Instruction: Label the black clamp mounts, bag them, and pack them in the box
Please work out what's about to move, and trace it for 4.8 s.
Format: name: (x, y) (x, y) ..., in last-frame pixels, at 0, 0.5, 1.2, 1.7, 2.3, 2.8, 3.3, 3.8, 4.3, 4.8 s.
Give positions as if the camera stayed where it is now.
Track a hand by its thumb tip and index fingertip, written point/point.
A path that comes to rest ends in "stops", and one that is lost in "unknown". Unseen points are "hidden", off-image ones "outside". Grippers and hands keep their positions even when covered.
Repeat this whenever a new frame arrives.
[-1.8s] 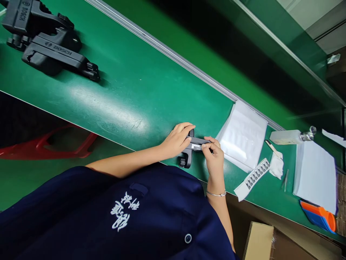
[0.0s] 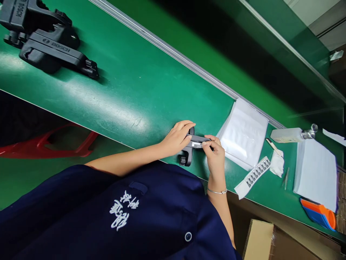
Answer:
left hand: (189, 136)/(196, 126) (189, 136)/(195, 124) (187, 152)/(197, 134) unknown
right hand: (203, 142)/(202, 148) (203, 143)/(202, 149) (204, 143)/(203, 149) (203, 143)/(202, 148) (203, 143)/(202, 149) (203, 143)/(202, 149) (203, 143)/(202, 149) (203, 143)/(201, 149) (205, 150)/(206, 137) (204, 150)/(206, 137)

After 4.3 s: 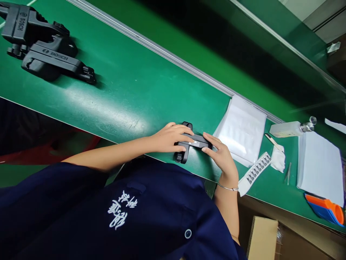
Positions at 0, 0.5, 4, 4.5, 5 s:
black clamp mount: (191, 142) (192, 141) (261, 202) (252, 196) (244, 191)
left hand: (186, 148)/(193, 143) (192, 147)/(193, 146) (236, 141)/(235, 140) (234, 143)/(229, 144) (228, 154)/(227, 155)
right hand: (202, 147)/(203, 134) (202, 147)/(203, 135) (279, 196)/(269, 180) unknown

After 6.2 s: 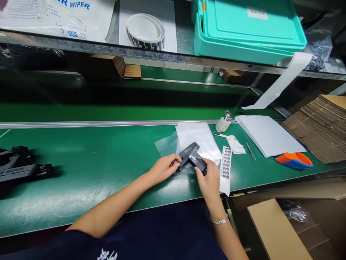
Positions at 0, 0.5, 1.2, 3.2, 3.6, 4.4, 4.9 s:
black clamp mount: (191, 157) (173, 179) (270, 231) (320, 230) (319, 232) hidden hidden
black clamp mount: (16, 175) (16, 175) (16, 175) (16, 175) (16, 175) (16, 175) (6, 178)
clear plastic bag: (173, 147) (186, 188) (271, 225) (317, 229) (316, 232) hidden hidden
left hand: (177, 163)/(180, 163) (180, 178)/(191, 164) (246, 235)/(270, 199) (197, 187)/(210, 182) (204, 188)/(218, 182) (146, 155)/(148, 149) (16, 162)/(3, 164)
right hand: (198, 166)/(202, 158) (176, 178)/(175, 178) (268, 242)/(253, 216) outside outside/(344, 243) unknown

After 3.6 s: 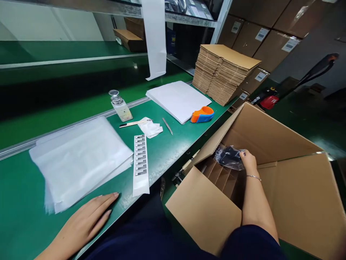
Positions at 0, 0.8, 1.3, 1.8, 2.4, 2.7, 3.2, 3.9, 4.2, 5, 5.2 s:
left hand: (108, 211)/(119, 194) outside unknown

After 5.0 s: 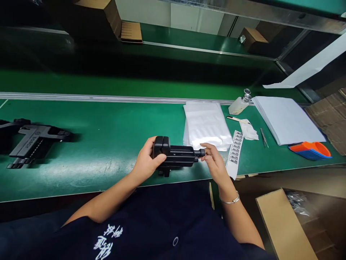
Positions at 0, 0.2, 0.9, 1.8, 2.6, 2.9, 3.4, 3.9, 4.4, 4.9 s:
black clamp mount: (174, 155) (174, 156) (180, 149) (181, 146) (192, 151) (192, 157) (194, 153) (185, 152) (172, 154) (161, 144)
right hand: (203, 154)/(198, 152) (200, 157)/(198, 150) (200, 149)/(198, 149) (202, 146)/(194, 144) (203, 145)/(196, 143) (199, 148)/(191, 148) (208, 164)/(209, 146) (198, 154)/(200, 150) (196, 166)/(199, 150) (234, 173)/(235, 173)

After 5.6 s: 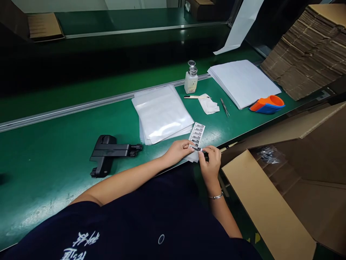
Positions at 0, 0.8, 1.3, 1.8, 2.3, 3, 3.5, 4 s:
black clamp mount: (111, 152) (111, 152) (132, 159) (131, 160) (131, 160) (131, 159) (135, 158) (138, 154)
small barcode label: (197, 149) (203, 135) (122, 160) (123, 160) (123, 160) (124, 159) (127, 160) (132, 158)
left hand: (195, 150)/(196, 148) (146, 141)/(153, 131) (114, 158)/(115, 146) (113, 159)/(115, 146) (113, 158)/(114, 146) (116, 169)/(125, 164) (124, 169)/(130, 163) (98, 137)/(109, 135)
right hand: (202, 151)/(202, 150) (204, 140)/(204, 137) (124, 152)/(129, 157) (124, 153)/(128, 157) (123, 153)/(129, 158) (128, 151)/(129, 148) (137, 156)/(130, 146) (148, 158)/(140, 143)

